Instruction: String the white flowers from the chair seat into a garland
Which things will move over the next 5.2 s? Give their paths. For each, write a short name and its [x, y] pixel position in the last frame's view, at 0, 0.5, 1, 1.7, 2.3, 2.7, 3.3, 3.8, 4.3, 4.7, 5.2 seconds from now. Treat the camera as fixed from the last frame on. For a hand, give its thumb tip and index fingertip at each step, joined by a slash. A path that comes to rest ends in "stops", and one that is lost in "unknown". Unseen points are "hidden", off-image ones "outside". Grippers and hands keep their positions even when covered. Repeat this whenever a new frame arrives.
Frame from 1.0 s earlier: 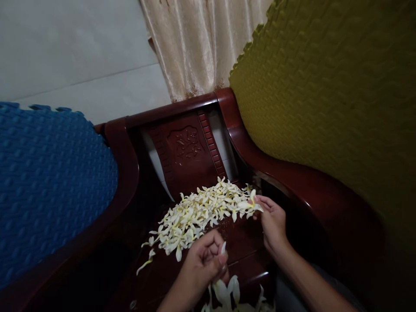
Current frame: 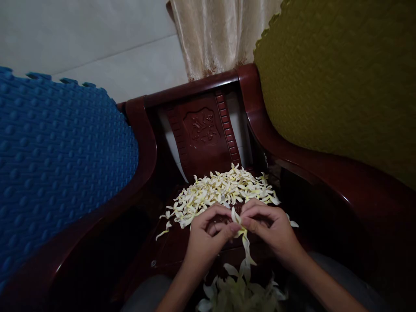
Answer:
white flower with yellow center: [242, 231] [243, 232] [243, 231] [237, 228] [280, 188] [243, 225] stops
left hand: [240, 223]/[233, 220] [240, 223]/[235, 222] [242, 223]/[236, 221] [236, 226]/[233, 220] outside [232, 216]/[227, 216] [239, 222]/[239, 222] stops
right hand: [240, 220]/[240, 223] [241, 222]/[240, 224] [242, 221]/[241, 223] [240, 224]/[235, 226] [282, 187]/[280, 188] [244, 217]/[244, 222] stops

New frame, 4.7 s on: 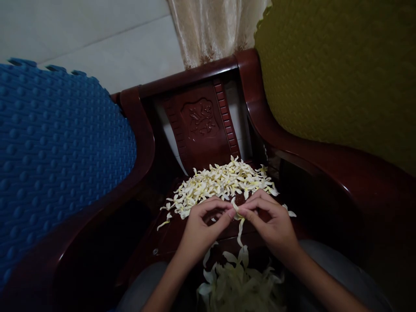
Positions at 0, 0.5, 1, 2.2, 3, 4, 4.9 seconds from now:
white flower with yellow center: [240, 217] [240, 216] [238, 217] [230, 214] [243, 214] [234, 211] [234, 208]
left hand: [236, 211]/[236, 211] [235, 212]/[236, 210] [235, 212]/[234, 214] [224, 209]/[226, 213] [241, 220]/[238, 221] [239, 209]/[232, 217] [227, 209]/[222, 218]
right hand: [240, 209]/[240, 214] [241, 209]/[240, 213] [240, 211]/[237, 215] [236, 212]/[234, 205] [250, 206]/[237, 201] [246, 212]/[232, 210] [240, 200]/[234, 203]

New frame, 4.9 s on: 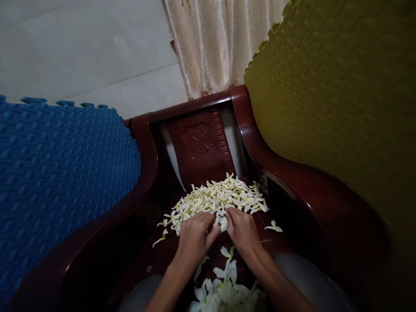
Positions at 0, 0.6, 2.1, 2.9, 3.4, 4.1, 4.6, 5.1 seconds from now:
white flower with yellow center: [222, 222] [222, 234] [232, 227] [218, 248] [208, 285] [211, 286] [248, 307] outside
left hand: [216, 223]/[211, 232] [221, 217]/[216, 221] [214, 225]/[205, 231] [199, 242]/[185, 255] [185, 292]/[171, 311] [201, 300]/outside unknown
right hand: [228, 215]/[223, 218] [226, 214]/[225, 217] [226, 227]/[228, 230] [215, 254]/[225, 263] [202, 292]/[215, 293] [207, 301]/outside unknown

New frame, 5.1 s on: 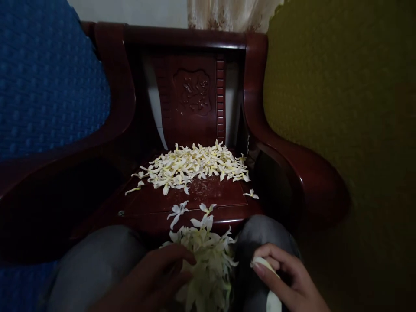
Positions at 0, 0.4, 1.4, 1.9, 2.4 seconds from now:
white flower with yellow center: [265, 271] [251, 252] [224, 214] [230, 215] [250, 254]
right hand: [254, 265]/[254, 271] [245, 235]/[245, 247] [227, 217]/[234, 214] [241, 211]/[245, 214] [250, 230]/[253, 238]

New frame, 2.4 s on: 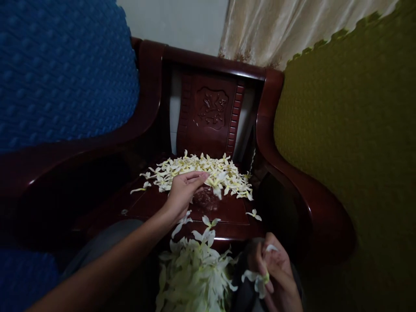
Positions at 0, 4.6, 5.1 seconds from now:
white flower with yellow center: [261, 277] [242, 233] [229, 228]
left hand: [213, 177]/[209, 177] [227, 213]/[216, 218] [218, 225]/[226, 217]
right hand: [262, 252]/[264, 261] [245, 229]/[243, 246] unknown

